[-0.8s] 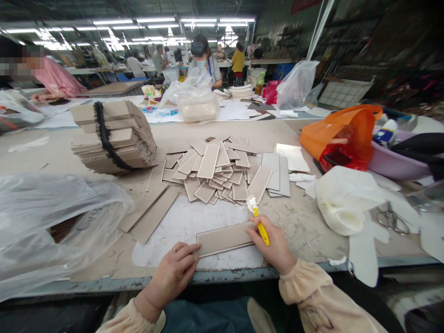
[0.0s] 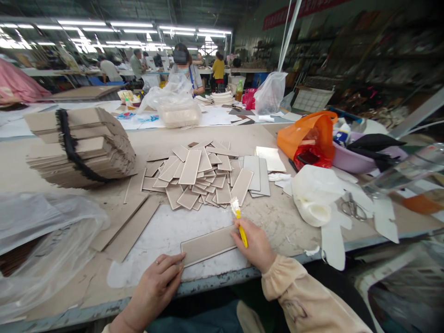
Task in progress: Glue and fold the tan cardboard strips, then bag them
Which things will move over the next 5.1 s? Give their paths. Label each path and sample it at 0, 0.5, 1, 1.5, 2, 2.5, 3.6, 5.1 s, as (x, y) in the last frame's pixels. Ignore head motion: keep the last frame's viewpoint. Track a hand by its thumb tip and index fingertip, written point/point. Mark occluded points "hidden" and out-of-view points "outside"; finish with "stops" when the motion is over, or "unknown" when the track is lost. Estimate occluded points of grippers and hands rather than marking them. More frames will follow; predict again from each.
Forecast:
yellow-handled glue brush: (241, 228) (207, 246) (229, 238) (242, 231) (257, 224) (258, 224) (249, 237) (241, 244)
tan cardboard strip with edged backing: (210, 245) (211, 246) (209, 245) (210, 244) (215, 238) (227, 266) (225, 290) (217, 315)
left hand: (181, 271)/(185, 272) (182, 274)/(185, 271) (183, 272)/(185, 271) (185, 265)/(187, 253) (205, 255)/(202, 240) (233, 278)/(226, 263) (212, 257)/(242, 286) (211, 263)/(218, 269)
right hand: (237, 234)/(235, 230) (198, 270)/(202, 257) (223, 259)/(224, 248) (238, 246)/(239, 237) (247, 232)/(251, 227) (245, 230)/(253, 227) (242, 243)/(247, 247) (230, 258)/(237, 253)

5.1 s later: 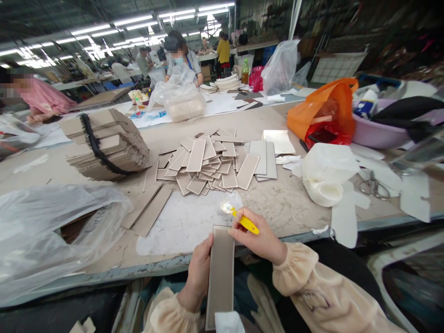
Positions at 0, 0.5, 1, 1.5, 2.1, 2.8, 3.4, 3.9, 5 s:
yellow-handled glue brush: (242, 220) (245, 219) (244, 217) (241, 225) (255, 204) (231, 215) (251, 209) (277, 204) (254, 211)
tan cardboard strip with edged backing: (221, 276) (225, 273) (222, 274) (221, 275) (225, 232) (226, 231) (225, 231) (220, 198) hidden
left hand: (216, 237)/(224, 243) (218, 235)/(226, 248) (218, 236)/(222, 247) (214, 235)/(216, 246) (215, 235)/(215, 233) (215, 229)/(217, 229) (216, 246)/(212, 228) (212, 201)/(209, 211) unknown
right hand: (232, 232)/(238, 227) (236, 229)/(241, 226) (236, 226)/(240, 224) (230, 231)/(238, 232) (249, 205)/(250, 209) (221, 233)/(225, 223) (242, 214)/(245, 212) (262, 211)/(267, 211) (243, 220)/(248, 219)

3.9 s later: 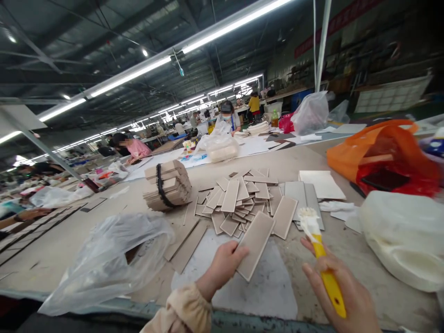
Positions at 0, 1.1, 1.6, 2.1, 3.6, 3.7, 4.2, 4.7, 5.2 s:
yellow-handled glue brush: (325, 267) (295, 270) (283, 267) (286, 269) (257, 277) (253, 278) (248, 277) (279, 269) (292, 267)
right hand: (305, 273)/(312, 275) (282, 279)/(288, 279) (274, 275)/(276, 269) (276, 275)/(277, 270) (254, 271)/(253, 279) (249, 272)/(248, 280) (243, 272)/(243, 280) (271, 263)/(273, 271) (281, 260)/(286, 271)

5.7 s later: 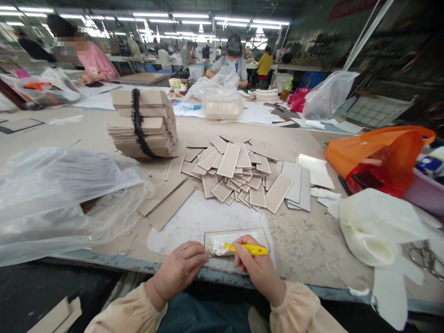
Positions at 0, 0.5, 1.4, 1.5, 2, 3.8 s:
yellow-handled glue brush: (240, 248) (271, 247) (291, 246) (297, 247) (305, 242) (304, 239)
grey dark-edged backing strip: (234, 242) (237, 243) (241, 244) (241, 245) (240, 245) (240, 254)
left hand: (204, 260)/(211, 259) (204, 260)/(211, 259) (204, 259)/(211, 260) (205, 259)/(212, 259) (204, 259)/(211, 261) (154, 225)/(151, 220)
right hand: (237, 243)/(235, 250) (265, 241)/(263, 250) (284, 239)/(283, 248) (290, 239)/(289, 250) (296, 235)/(294, 246) (296, 242)/(291, 232)

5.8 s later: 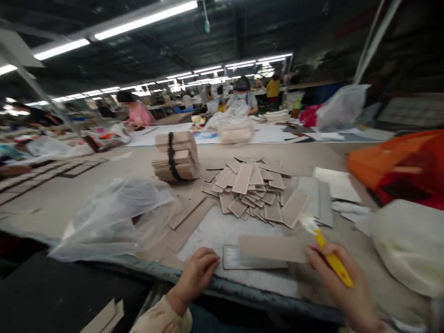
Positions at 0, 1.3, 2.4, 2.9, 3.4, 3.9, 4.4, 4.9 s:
yellow-handled glue brush: hidden (297, 251) (294, 250) (291, 251) (291, 250) (248, 259) (270, 255) (273, 258)
grey dark-edged backing strip: (253, 262) (255, 263) (256, 254) (256, 254) (256, 253) (262, 254) (254, 254) (252, 257)
left hand: (218, 261)/(223, 261) (221, 265)/(230, 263) (222, 266)/(230, 265) (223, 265)/(230, 265) (224, 266)/(229, 267) (224, 268)/(229, 265) (225, 265)/(229, 265) (258, 297)/(257, 262)

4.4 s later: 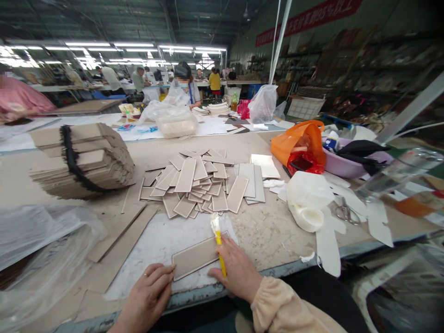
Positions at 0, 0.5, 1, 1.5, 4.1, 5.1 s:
yellow-handled glue brush: (219, 246) (222, 248) (201, 260) (222, 244) (239, 239) (257, 221)
grey dark-edged backing strip: (199, 256) (202, 256) (207, 252) (203, 254) (196, 175) (196, 175)
plain tan cardboard strip: (199, 255) (202, 255) (207, 251) (203, 253) (196, 175) (196, 175)
left hand: (172, 280)/(178, 277) (211, 294)/(207, 260) (189, 289)/(189, 262) (182, 271)/(187, 262) unknown
right hand: (213, 275)/(216, 257) (215, 270)/(216, 256) (193, 294)/(197, 270) (218, 266)/(218, 256) (231, 247)/(230, 243) (270, 219)/(263, 219)

